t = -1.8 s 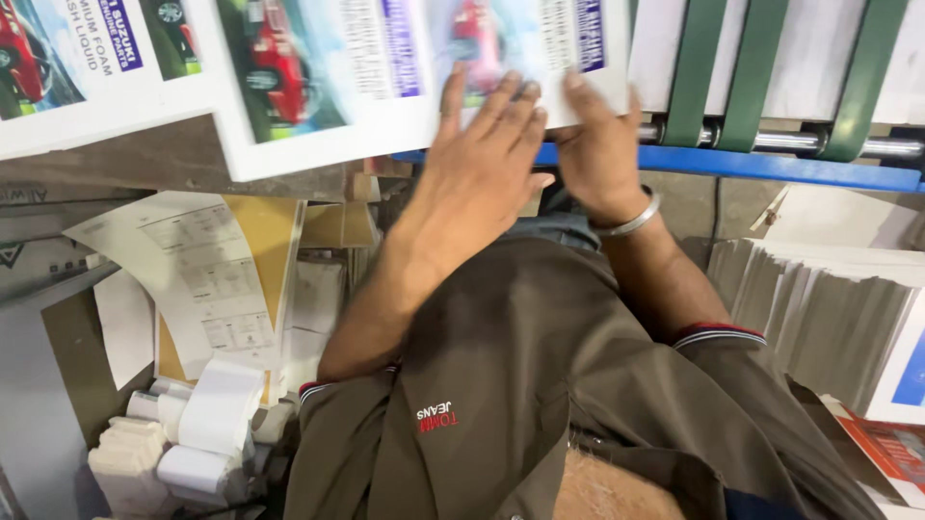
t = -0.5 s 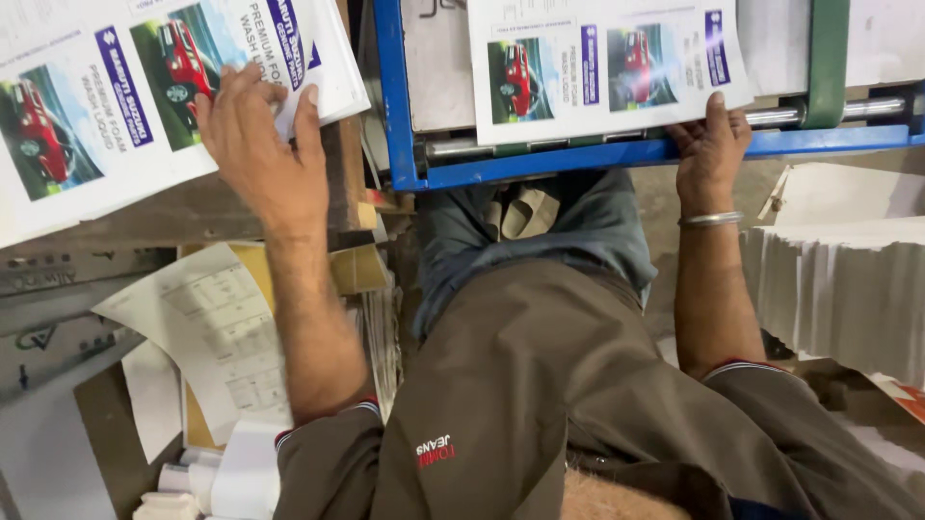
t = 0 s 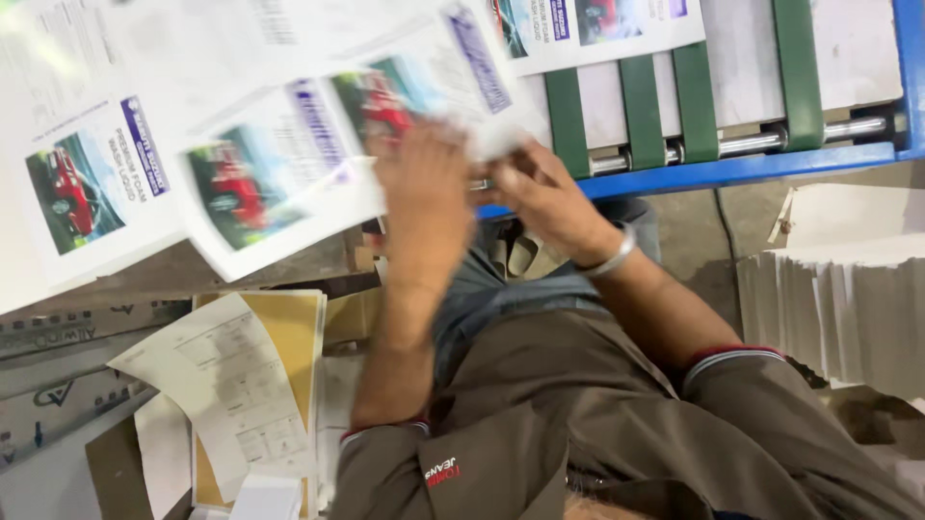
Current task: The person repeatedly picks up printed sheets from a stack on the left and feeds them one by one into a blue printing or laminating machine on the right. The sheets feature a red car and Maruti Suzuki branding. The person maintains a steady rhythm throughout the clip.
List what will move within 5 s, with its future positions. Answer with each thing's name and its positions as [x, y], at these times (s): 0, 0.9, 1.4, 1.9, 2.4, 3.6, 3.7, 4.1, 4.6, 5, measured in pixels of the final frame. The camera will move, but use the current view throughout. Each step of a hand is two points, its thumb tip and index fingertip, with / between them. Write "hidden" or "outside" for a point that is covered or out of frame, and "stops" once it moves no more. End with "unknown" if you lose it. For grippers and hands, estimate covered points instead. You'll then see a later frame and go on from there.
printed car label sheet: [325, 101] [597, 98] [578, 72] [595, 26] hidden hidden hidden hidden hidden hidden
printed car label sheet: [79, 144] [151, 142] [141, 157] [325, 152] [593, 65] [532, 49] [532, 49] hidden hidden hidden
printed car label sheet: hidden hidden hidden [77, 216] [138, 189] [243, 137] [327, 128] [546, 77] [582, 98] [579, 87]
printed car label sheet: hidden hidden hidden hidden hidden [68, 177] [68, 177] [139, 158] [129, 154] [152, 152]
left hand: [457, 174]/[458, 135] [283, 157]/[266, 177] [256, 171]/[241, 159] [535, 198]/[522, 159] [272, 155]/[261, 147] [380, 174]/[364, 132] [473, 188]/[461, 142] [282, 159]/[282, 142] [195, 156]/[188, 162] [287, 146]/[267, 150]
right hand: [512, 166]/[502, 132] [686, 199]/[697, 176] [664, 130]/[658, 121] [530, 129]/[521, 105] [728, 97]/[740, 67] [519, 174]/[503, 136] [499, 158]/[486, 131] [671, 93]/[678, 72] [701, 203]/[706, 184] [694, 150]/[693, 135]

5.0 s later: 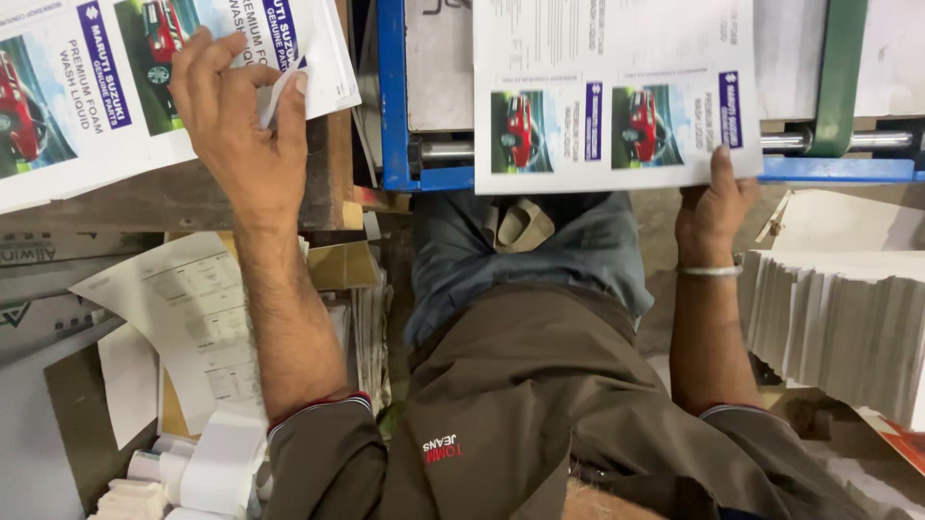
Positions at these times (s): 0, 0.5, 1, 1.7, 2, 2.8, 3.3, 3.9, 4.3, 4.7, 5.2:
printed car label sheet: [614, 65] [602, 25] hidden hidden hidden hidden hidden hidden hidden hidden hidden
printed car label sheet: [144, 72] [260, 90] [585, 61] [608, 67] [607, 25] outside hidden hidden hidden hidden hidden
printed car label sheet: hidden [29, 106] [139, 95] [135, 61] [123, 67] [21, 72] [539, 68] [619, 61] [614, 28] hidden hidden
printed car label sheet: hidden hidden hidden hidden hidden [193, 65] [193, 65] [144, 95] [123, 101] [386, 97] [644, 76]
printed car label sheet: hidden hidden hidden hidden hidden hidden hidden hidden hidden [76, 90] [152, 79]
left hand: [300, 86]/[277, 88] [412, 133]/[410, 81] [306, 120]/[291, 92] [259, 119]/[242, 118] [289, 141]/[272, 113] [156, 33]/[113, 6] [378, 177]/[339, 124] [262, 153]/[264, 111] [239, 137]/[235, 94] [517, 204]/[501, 134] [267, 133]/[267, 119]
right hand: [721, 150]/[722, 134] [566, 159]/[546, 123] [713, 94]/[729, 73] [707, 195]/[711, 178] [709, 130]/[704, 114] [636, 143]/[623, 118] [686, 89]/[696, 64] [731, 137]/[743, 114] [660, 103]/[647, 95] [559, 122]/[557, 85] [738, 156]/[755, 134]

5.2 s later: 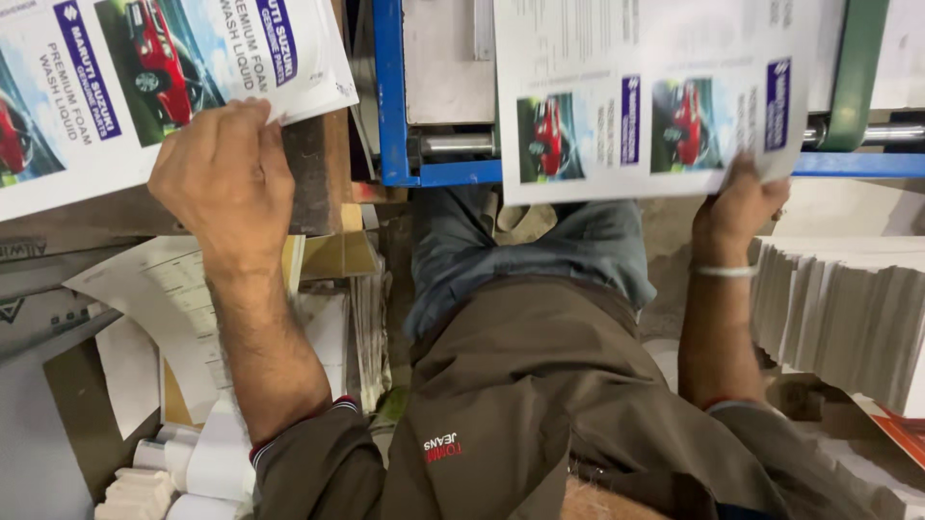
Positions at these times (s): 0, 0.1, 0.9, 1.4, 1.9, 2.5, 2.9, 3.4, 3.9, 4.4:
printed car label sheet: [650, 72] [641, 79] [646, 11] hidden hidden hidden hidden hidden hidden hidden
printed car label sheet: [144, 72] [147, 69] [75, 125] [462, 66] [674, 54] [629, 51] [631, 18] hidden hidden hidden
printed car label sheet: hidden hidden hidden [88, 160] [88, 160] [148, 92] [196, 139] [606, 58] [631, 78] [617, 60]
printed car label sheet: hidden hidden hidden hidden hidden hidden outside [129, 108] [108, 78] [123, 71]
left hand: [265, 129]/[265, 115] [268, 131]/[266, 120] [182, 65]/[166, 73] [612, 305]/[632, 274] unknown
right hand: [743, 156]/[760, 134] [729, 180]/[745, 155] [666, 149]/[653, 131] [632, 62]/[632, 62] [783, 128]/[799, 105] [740, 131]/[741, 114] [576, 139]/[558, 109] [728, 85]/[748, 63] [721, 203]/[737, 178] [701, 137]/[694, 125]

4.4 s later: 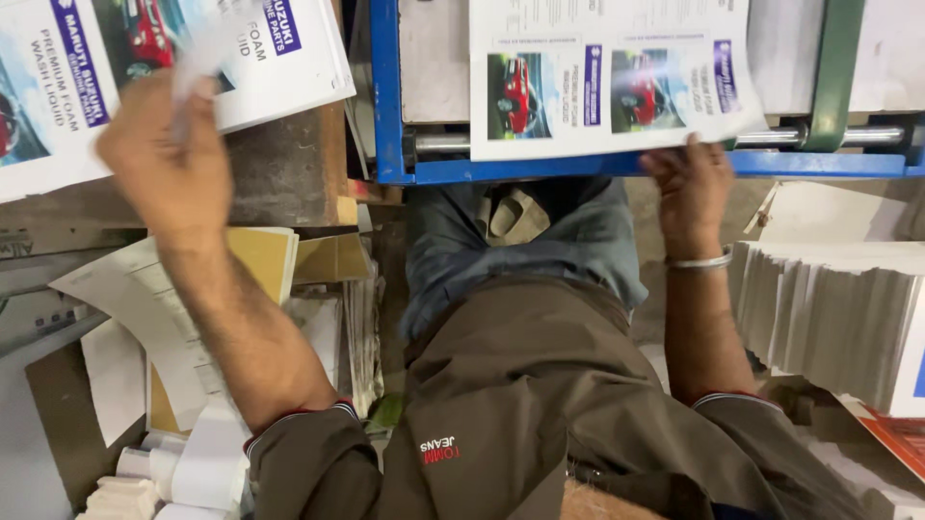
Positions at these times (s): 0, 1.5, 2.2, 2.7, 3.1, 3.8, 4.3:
printed car label sheet: [116, 65] [610, 87] [609, 35] hidden hidden hidden hidden
printed car label sheet: hidden [125, 62] [125, 110] [581, 73] [621, 91] [617, 56] [684, 2]
printed car label sheet: hidden hidden hidden [149, 86] [124, 62] [138, 83] [409, 76]
left hand: [214, 85]/[205, 60] [217, 85]/[190, 97] [263, 122]/[270, 102] [342, 138]/[303, 90] [183, 80]/[149, 69] [221, 90]/[194, 68] [526, 205]/[528, 167]
right hand: [694, 134]/[687, 122] [708, 209]/[716, 190] [589, 158]/[571, 125] [707, 98]/[717, 73] [726, 202]/[733, 182] [753, 130]/[815, 108] [557, 123]/[554, 89]

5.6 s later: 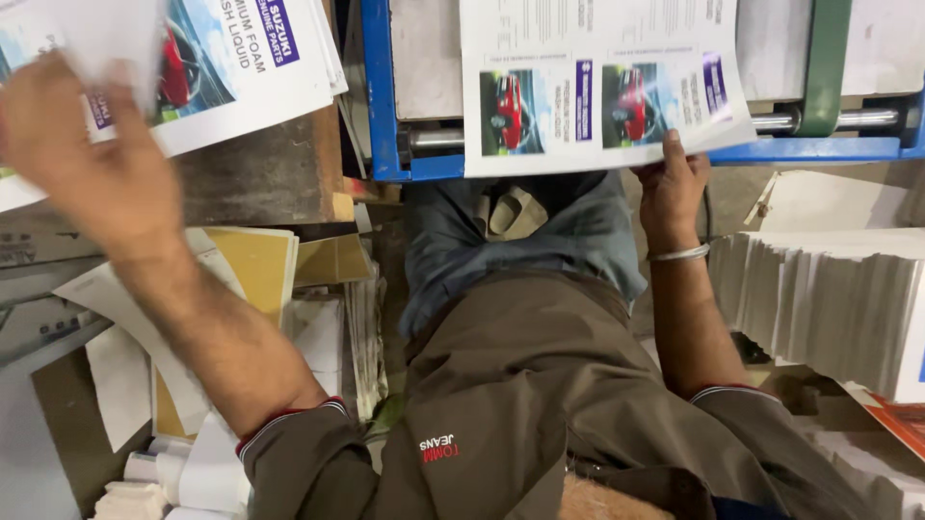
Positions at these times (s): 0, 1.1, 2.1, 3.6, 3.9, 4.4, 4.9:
printed car label sheet: [79, 58] [628, 51] [595, 42] hidden hidden hidden hidden
printed car label sheet: hidden [138, 89] [116, 88] [616, 60] [612, 48] [611, 6] hidden
printed car label sheet: hidden hidden hidden [118, 78] [138, 67] [122, 61] [47, 49]
left hand: [137, 94]/[122, 83] [256, 126]/[248, 115] [248, 118]/[225, 107] [234, 114]/[209, 122] [245, 138]/[224, 125] [254, 139]/[235, 130] [82, 124]/[84, 144]
right hand: [669, 141]/[666, 125] [711, 99]/[736, 84] [657, 138]/[645, 128] [703, 146]/[734, 124] [702, 116]/[716, 91] outside outside

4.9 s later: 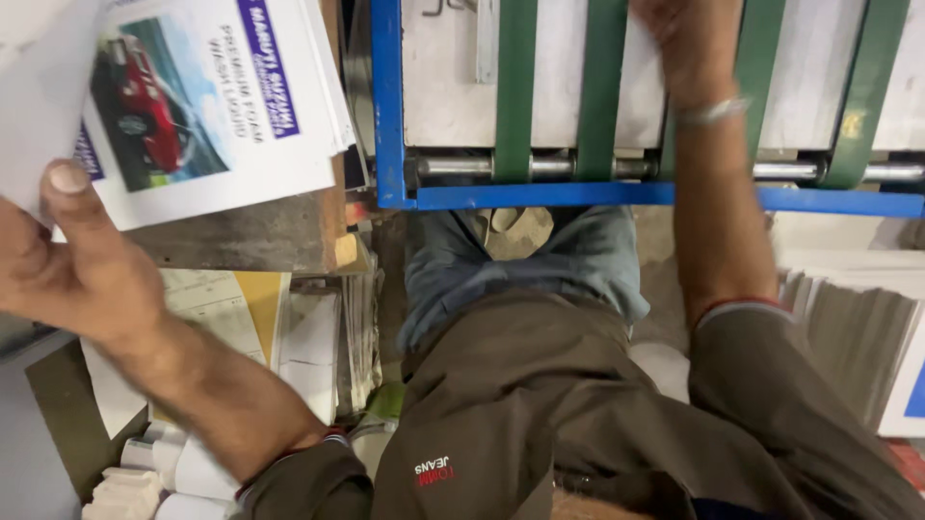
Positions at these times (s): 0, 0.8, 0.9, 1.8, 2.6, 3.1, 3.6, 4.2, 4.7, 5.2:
printed car label sheet: [43, 87] [649, 48] [647, 55] hidden hidden hidden hidden hidden hidden hidden
printed car label sheet: [181, 94] [136, 94] [139, 93] [40, 79] [560, 69] [653, 55] [599, 11] hidden hidden hidden
printed car label sheet: hidden hidden hidden [169, 92] [169, 92] [153, 93] [151, 110] [349, 103] [647, 55] [639, 40]
printed car label sheet: hidden hidden hidden hidden hidden hidden hidden [53, 118] [137, 98] [142, 98]
left hand: [80, 166]/[82, 182] [247, 168]/[239, 171] [250, 162]/[235, 171] [85, 157]/[53, 142] [377, 205]/[326, 163] [250, 213]/[235, 167] [260, 210]/[248, 168] [516, 215]/[500, 135] [266, 175]/[251, 151] [279, 207]/[264, 186]
right hand: outside [738, 76]/[748, 59] [737, 91]/[747, 75] [702, 4]/outside [671, 54]/[681, 37] [737, 93]/[744, 78] outside [524, 134]/[529, 89] [742, 83]/[762, 73] [729, 47]/[748, 30]

